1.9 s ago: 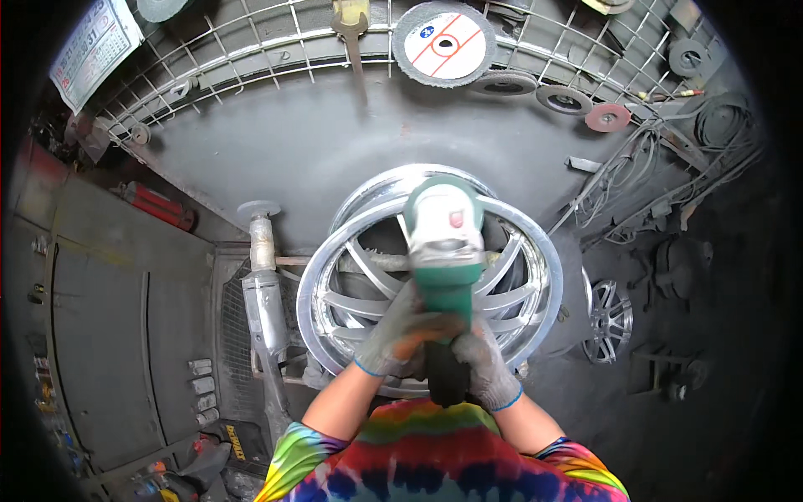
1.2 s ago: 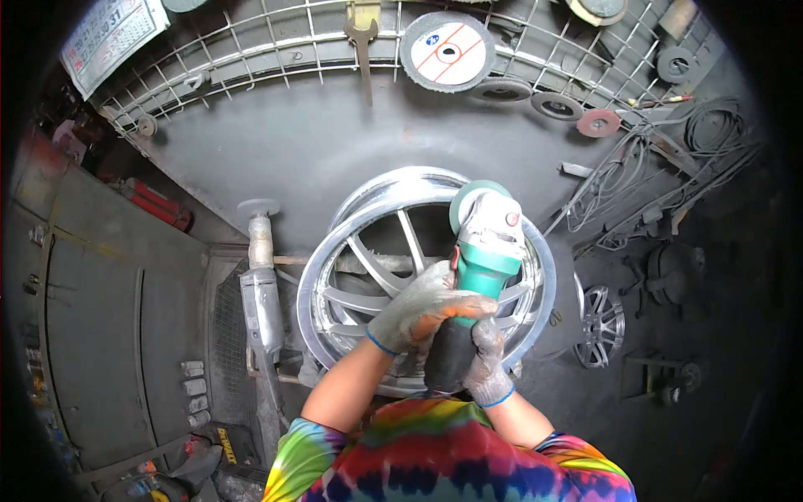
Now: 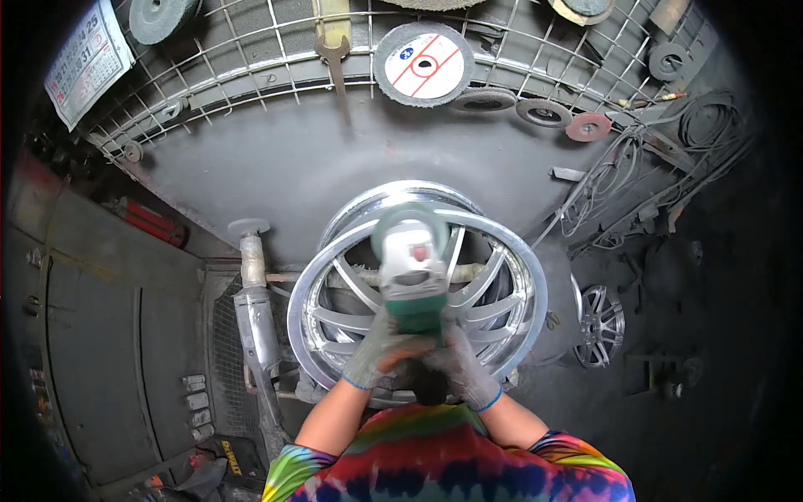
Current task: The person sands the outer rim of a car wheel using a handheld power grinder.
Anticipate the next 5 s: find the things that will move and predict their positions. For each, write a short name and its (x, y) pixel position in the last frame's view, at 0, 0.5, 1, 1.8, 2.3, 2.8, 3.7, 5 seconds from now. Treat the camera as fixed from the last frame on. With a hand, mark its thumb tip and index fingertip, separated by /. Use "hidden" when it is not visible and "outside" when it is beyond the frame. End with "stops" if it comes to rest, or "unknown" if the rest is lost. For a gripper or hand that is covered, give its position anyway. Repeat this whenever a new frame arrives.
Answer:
green angle grinder: (417, 307) (420, 305) (454, 288) (450, 297) (481, 290) (323, 351) (354, 328) (459, 280)
left hand: (437, 344)/(435, 297) (438, 343)/(436, 301) (459, 330)/(465, 299) (466, 332)/(469, 288) (476, 334)/(483, 290) (331, 383)/(349, 340) (370, 360)/(394, 320) (461, 308)/(463, 282)
right hand: (424, 354)/(412, 316) (427, 362)/(416, 321) (460, 345)/(435, 331) (462, 337)/(433, 334) (470, 343)/(433, 331) (360, 400)/(349, 376) (385, 376)/(372, 352) (463, 348)/(425, 334)

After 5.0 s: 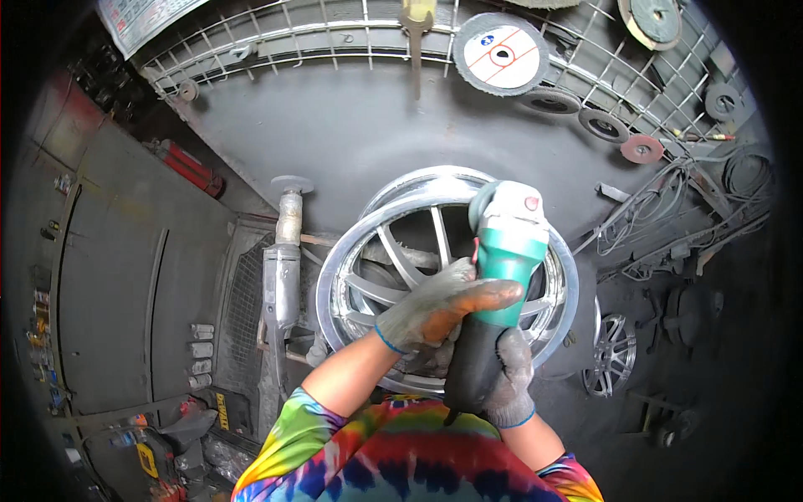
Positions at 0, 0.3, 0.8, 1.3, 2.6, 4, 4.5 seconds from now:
green angle grinder: (507, 266) (362, 292) (364, 282) (354, 312) (353, 326) (439, 275) (320, 330)
left hand: (507, 291)/(508, 271) (356, 339)/(414, 296) (357, 307)/(415, 291) (354, 358)/(398, 314) (358, 351)/(398, 314) (432, 303)/(457, 295) (292, 350)/(339, 319)
right hand: (498, 334)/(461, 315) (389, 367)/(379, 311) (384, 335)/(385, 303) (382, 370)/(373, 326) (390, 377)/(376, 321) (426, 358)/(420, 317) (339, 383)/(348, 339)

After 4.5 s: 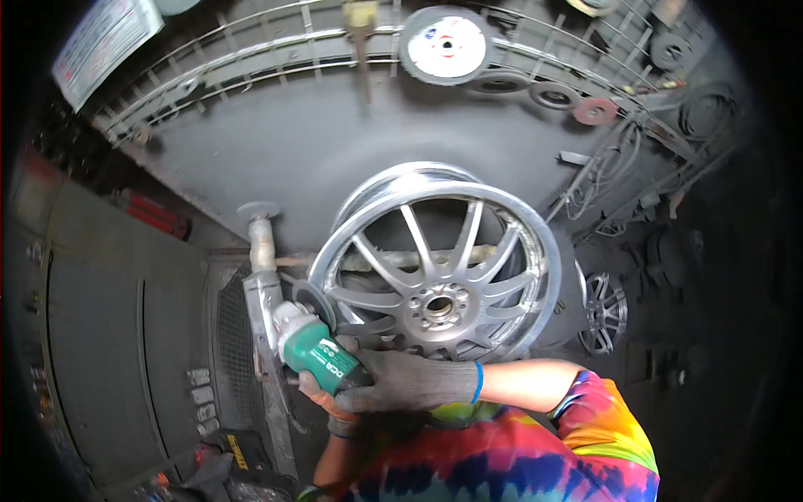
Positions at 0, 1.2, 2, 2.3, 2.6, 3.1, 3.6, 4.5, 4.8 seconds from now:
green angle grinder: (315, 350) (436, 265) (371, 291) (506, 276) (406, 298) (452, 274) (396, 288) (381, 283) (413, 262)
left hand: (292, 376)/(331, 336) (443, 281)/(455, 262) (370, 321)/(407, 290) (516, 300)/(506, 280) (435, 324)/(444, 288) (478, 298)/(476, 275) (409, 332)/(429, 292) (366, 319)/(415, 275) (408, 281)/(448, 264)
right hand: (346, 398)/(344, 353) (448, 325)/(428, 293) (397, 349)/(387, 311) (483, 326)/(461, 297) (421, 351)/(412, 299) (463, 325)/(441, 297) (410, 358)/(395, 304) (408, 357)/(384, 291) (429, 332)/(400, 299)

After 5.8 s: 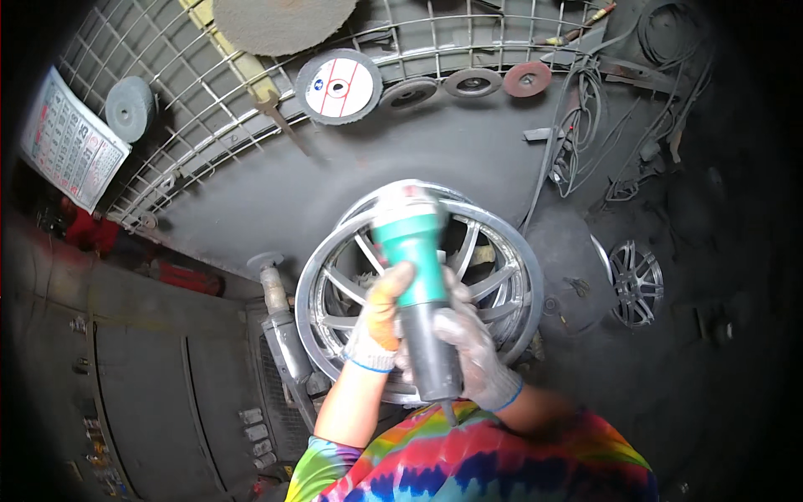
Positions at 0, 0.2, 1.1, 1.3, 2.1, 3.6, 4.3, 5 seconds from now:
green angle grinder: (413, 251) (453, 250) (513, 261) (502, 269) (490, 264) (322, 333) (329, 311) (500, 287)
left hand: (404, 269)/(448, 268) (448, 259)/(472, 269) (507, 278)/(512, 267) (501, 294)/(506, 287) (486, 280)/(491, 274) (308, 350)/(351, 321) (310, 338)/(361, 304) (501, 306)/(499, 282)
right hand: (439, 320)/(409, 316) (475, 311)/(427, 318) (525, 314)/(471, 315) (506, 331)/(457, 322) (481, 329)/(437, 318) (350, 374)/(346, 352) (357, 363)/(345, 341) (486, 343)/(442, 337)

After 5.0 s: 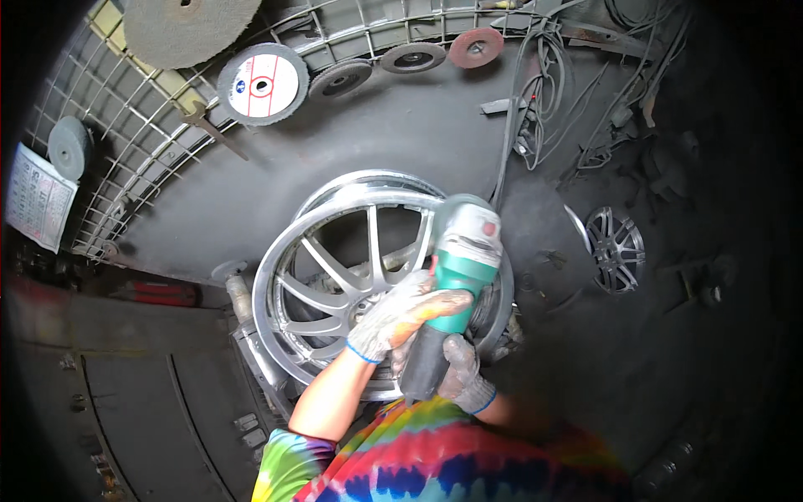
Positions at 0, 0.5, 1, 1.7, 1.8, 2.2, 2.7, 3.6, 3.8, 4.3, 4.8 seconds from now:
green angle grinder: (460, 279) (285, 320) (457, 289) (318, 366) (316, 371) (287, 397) (277, 361) (309, 330) (334, 297) (322, 302) (352, 271)
left hand: (462, 302)/(461, 272) (272, 336)/(307, 308) (464, 318)/(457, 294) (310, 406)/(347, 347) (305, 411)/(340, 354) (282, 430)/(307, 376) (273, 379)/(303, 344) (316, 337)/(338, 317) (344, 311)/(354, 292) (342, 321)/(345, 298) (360, 317)/(375, 279)
right hand: (450, 342)/(404, 337) (317, 364)/(312, 341) (431, 340)/(411, 323) (481, 275)/(468, 283) (480, 272)/(470, 283) (444, 220)/(439, 233) (391, 334)/(393, 300) (334, 364)/(327, 346) (345, 347)/(336, 322) (343, 348)/(333, 330) (373, 328)/(351, 318)

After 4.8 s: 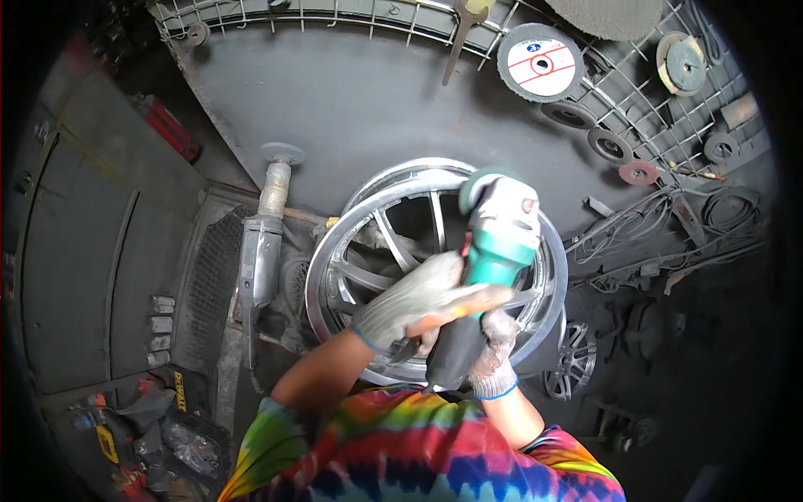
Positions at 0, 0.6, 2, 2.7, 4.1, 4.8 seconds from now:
green angle grinder: (494, 259) (406, 270) (377, 283) (491, 241) (417, 242) (357, 284)
left hand: (499, 305)/(499, 276) (414, 303)/(429, 271) (387, 322)/(423, 270) (485, 268)/(497, 265) (407, 266)/(457, 273) (360, 323)/(409, 293)
right hand: (490, 319)/(441, 294) (427, 322)/(407, 296) (406, 350)/(385, 320) (505, 306)/(446, 296) (449, 307)/(414, 288) (374, 340)/(362, 300)

